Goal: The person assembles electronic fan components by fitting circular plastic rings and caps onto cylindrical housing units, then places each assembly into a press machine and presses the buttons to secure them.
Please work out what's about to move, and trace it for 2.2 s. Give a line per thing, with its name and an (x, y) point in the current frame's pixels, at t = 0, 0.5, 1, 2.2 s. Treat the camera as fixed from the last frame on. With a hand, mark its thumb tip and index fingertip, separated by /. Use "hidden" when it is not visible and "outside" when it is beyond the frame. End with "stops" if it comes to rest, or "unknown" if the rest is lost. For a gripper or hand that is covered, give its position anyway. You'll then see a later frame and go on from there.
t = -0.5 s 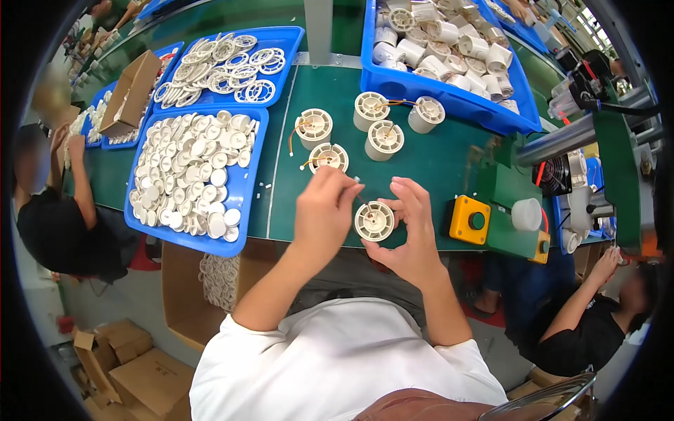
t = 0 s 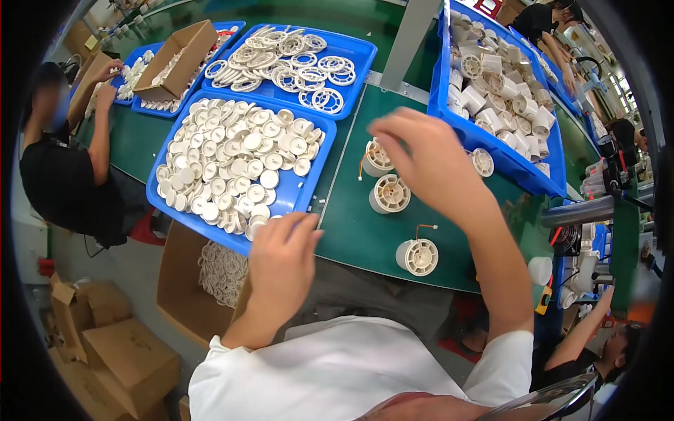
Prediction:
white plastic ring: (327, 101) (325, 104) (447, 210) (443, 242)
small white round cap: hidden hidden (369, 244) (424, 256)
left hand: (317, 237)/(314, 217) (284, 226)/(289, 200) (370, 258)/(374, 244) (418, 269)/(425, 254)
right hand: (384, 144)/(377, 133) (323, 119)/(322, 99) (453, 213)/(456, 199) (437, 258)/(452, 234)

